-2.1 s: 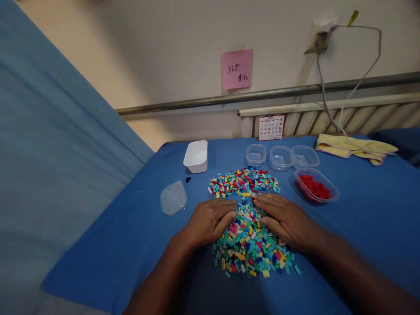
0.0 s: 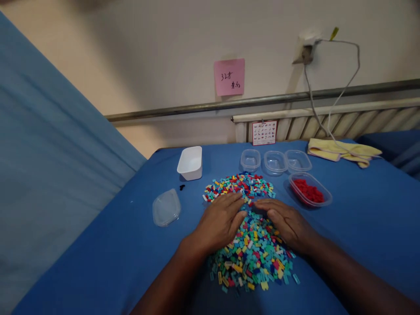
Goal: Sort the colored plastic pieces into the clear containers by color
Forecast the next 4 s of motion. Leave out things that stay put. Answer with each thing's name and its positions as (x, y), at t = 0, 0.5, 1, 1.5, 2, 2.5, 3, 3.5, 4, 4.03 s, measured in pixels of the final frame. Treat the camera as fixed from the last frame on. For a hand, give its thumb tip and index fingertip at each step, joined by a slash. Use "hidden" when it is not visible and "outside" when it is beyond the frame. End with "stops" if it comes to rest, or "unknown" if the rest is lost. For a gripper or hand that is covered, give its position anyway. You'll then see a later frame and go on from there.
left hand: (246, 214)/(247, 202) (218, 200)/(221, 198) (224, 201)/(230, 201) (229, 199)/(233, 199) (247, 198)/(250, 200) (279, 176)/(283, 169) (209, 202)/(213, 205) (208, 206)/(213, 199) (209, 204)/(211, 206) (208, 204)/(211, 205)
right hand: (267, 214)/(252, 208) (264, 208)/(252, 204) (262, 213)/(255, 214) (265, 210)/(263, 214) (280, 200)/(270, 196) (304, 193)/(296, 186) (276, 209)/(272, 209) (276, 212)/(273, 213) stops

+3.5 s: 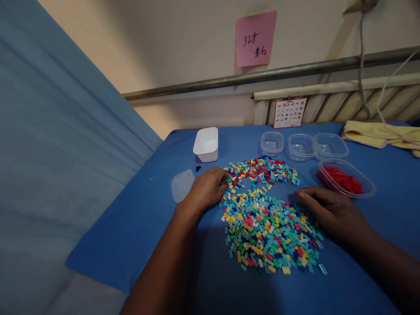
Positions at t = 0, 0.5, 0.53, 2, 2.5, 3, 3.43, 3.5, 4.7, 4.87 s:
left hand: (223, 186)/(228, 179) (223, 185)/(225, 186) (223, 185)/(225, 186) (319, 152)/(324, 150) (234, 178)/(240, 180) (224, 182)/(230, 183) (227, 178)/(229, 179) (227, 178)/(230, 180) (270, 169)/(268, 171) (315, 166)/(317, 167)
right hand: (298, 197)/(294, 197) (298, 198)/(293, 198) (298, 198)/(293, 198) (297, 191)/(292, 197) (296, 191)/(290, 197) (296, 194)/(290, 197) (295, 195)/(291, 200) (294, 195)/(291, 201) (293, 190)/(289, 197) (294, 188)/(295, 199)

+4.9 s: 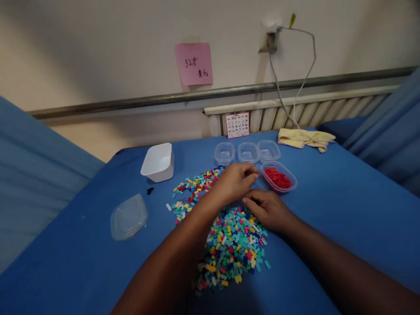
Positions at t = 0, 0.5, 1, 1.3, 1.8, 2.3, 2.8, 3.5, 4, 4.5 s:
small red plastic piece: hidden hidden hidden hidden hidden hidden (237, 221) (286, 171) hidden hidden
left hand: (256, 176)/(258, 177) (189, 188)/(193, 188) (190, 206)/(198, 205) (188, 209)/(201, 205) (191, 209)/(201, 205) (207, 211)/(210, 205) (238, 225)/(236, 215) (183, 193)/(182, 192) (180, 198)/(183, 192) (181, 198)/(181, 198)
right hand: (243, 200)/(247, 210) (244, 203)/(243, 210) (245, 205)/(243, 209) (245, 205)/(243, 209) (245, 206)/(244, 208) (244, 213)/(239, 209) (240, 231)/(234, 228) (287, 175)/(286, 175) (259, 209)/(253, 206) (251, 218)/(245, 216)

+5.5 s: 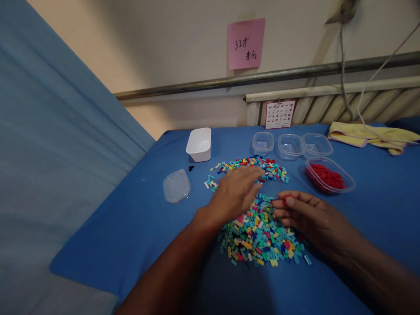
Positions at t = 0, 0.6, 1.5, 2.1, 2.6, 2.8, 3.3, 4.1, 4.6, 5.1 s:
small red plastic piece: hidden hidden hidden hidden hidden hidden hidden (290, 202) (323, 170) hidden
left hand: (257, 187)/(262, 176) (214, 174)/(221, 171) (218, 175)/(222, 175) (223, 182)/(229, 184) (221, 182)/(223, 185) (220, 180)/(222, 182) (256, 189)/(255, 188) (272, 191)/(273, 188) (227, 178)/(229, 173) (231, 172)/(231, 175)
right hand: (282, 200)/(277, 199) (290, 194)/(283, 194) (289, 196)/(282, 196) (289, 198)/(283, 197) (288, 204)/(283, 202) (321, 185)/(314, 175) (302, 199)/(295, 188) (296, 202)/(290, 196) (325, 184)/(317, 173) (290, 200)/(282, 197)

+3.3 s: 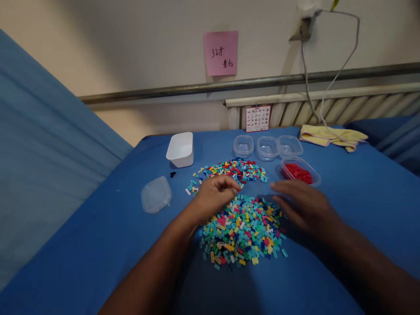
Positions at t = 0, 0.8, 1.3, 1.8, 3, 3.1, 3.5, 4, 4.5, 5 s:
small red plastic piece: hidden (267, 202) (294, 170) hidden hidden hidden hidden hidden hidden hidden
left hand: (236, 192)/(236, 192) (250, 193)/(252, 190) (210, 183)/(212, 179) (213, 178)/(214, 180) (219, 183)/(220, 186) (217, 182)/(218, 186) (251, 173)/(251, 174) (237, 162)/(240, 163) (221, 182)/(227, 182) (218, 184)/(226, 183)
right hand: (278, 199)/(270, 189) (272, 202)/(267, 197) (297, 183)/(290, 173) (268, 201)/(262, 198) (268, 196)/(262, 194) (268, 196)/(262, 195) (265, 199)/(258, 199) stops

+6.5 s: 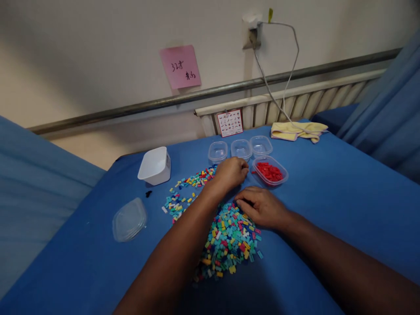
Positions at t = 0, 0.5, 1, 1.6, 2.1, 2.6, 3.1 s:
left hand: (247, 170)/(248, 169) (247, 171)/(247, 172) (208, 177)/(212, 177) (186, 192)/(188, 182) (218, 189)/(214, 174) (238, 190)/(235, 175) (204, 198)/(202, 185)

